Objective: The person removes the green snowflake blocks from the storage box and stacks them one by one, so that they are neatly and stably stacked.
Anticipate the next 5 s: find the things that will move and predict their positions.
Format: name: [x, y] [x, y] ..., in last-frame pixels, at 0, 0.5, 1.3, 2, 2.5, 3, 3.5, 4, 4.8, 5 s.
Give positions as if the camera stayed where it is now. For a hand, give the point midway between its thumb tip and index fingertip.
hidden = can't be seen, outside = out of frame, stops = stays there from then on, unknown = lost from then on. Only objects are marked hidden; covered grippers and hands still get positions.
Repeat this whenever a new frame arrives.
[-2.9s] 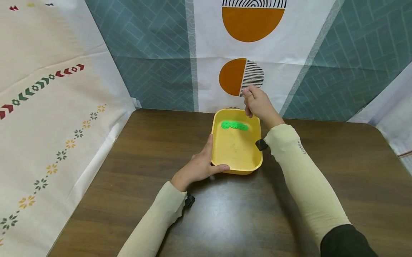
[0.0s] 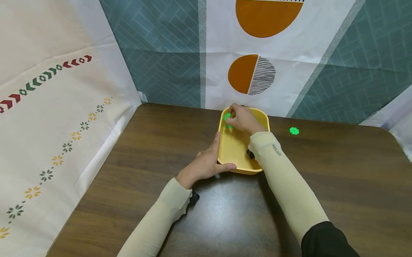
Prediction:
green snowflake block: [227, 117] [223, 114] [222, 115] [227, 105] [248, 97] [266, 115] [270, 119] [283, 120] [296, 129] [296, 129]
right hand: [227, 117] [225, 116] [224, 118] [229, 107] [249, 100] [267, 117] [271, 121] [284, 124] [298, 130] [297, 131]

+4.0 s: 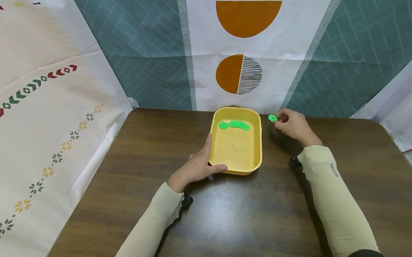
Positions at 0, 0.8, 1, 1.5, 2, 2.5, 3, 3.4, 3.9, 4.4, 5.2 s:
green snowflake block: [272, 118] [287, 126] stops
right hand: [275, 121] [289, 127] stops

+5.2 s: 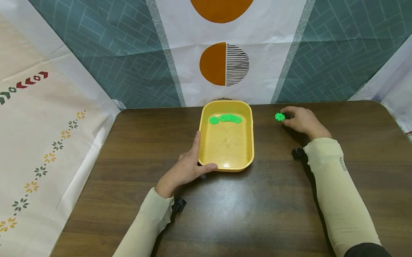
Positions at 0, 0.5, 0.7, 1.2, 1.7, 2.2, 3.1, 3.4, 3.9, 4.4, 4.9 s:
green snowflake block: [214, 121] [214, 121] [214, 121] [214, 121] [214, 121] [214, 121] [214, 121] [212, 120] [211, 121] [210, 116] [212, 112]
right hand: [281, 116] [281, 116] [281, 115] [270, 109] [242, 102] [219, 106] [213, 116] [212, 120] [212, 123] [209, 119] [211, 114]

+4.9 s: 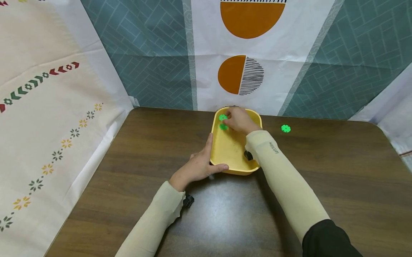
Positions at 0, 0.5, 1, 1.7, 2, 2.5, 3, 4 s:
green snowflake block: [223, 118] [223, 117] [223, 114] [222, 113] [222, 114] [222, 114] [222, 114] [238, 102]
right hand: [222, 120] [222, 120] [223, 115] [222, 115] [222, 115] [222, 115] [222, 115] [238, 103]

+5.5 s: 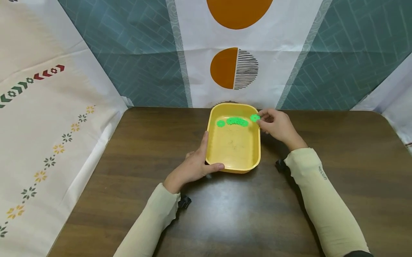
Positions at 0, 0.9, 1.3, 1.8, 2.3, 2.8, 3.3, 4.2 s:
green snowflake block: [255, 118] [258, 119] [259, 119] [259, 119] [264, 119] [286, 119] stops
right hand: [256, 119] [258, 120] [258, 121] [259, 121] [265, 120] [285, 120] stops

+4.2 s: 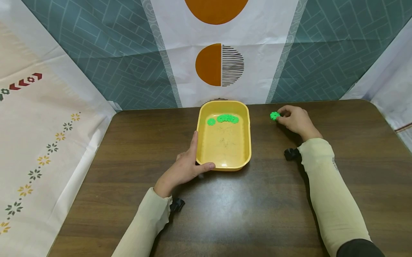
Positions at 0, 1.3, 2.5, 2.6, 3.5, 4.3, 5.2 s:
right hand: [276, 115] [274, 111] [212, 104] [209, 106] [211, 120] [210, 123] [207, 117]

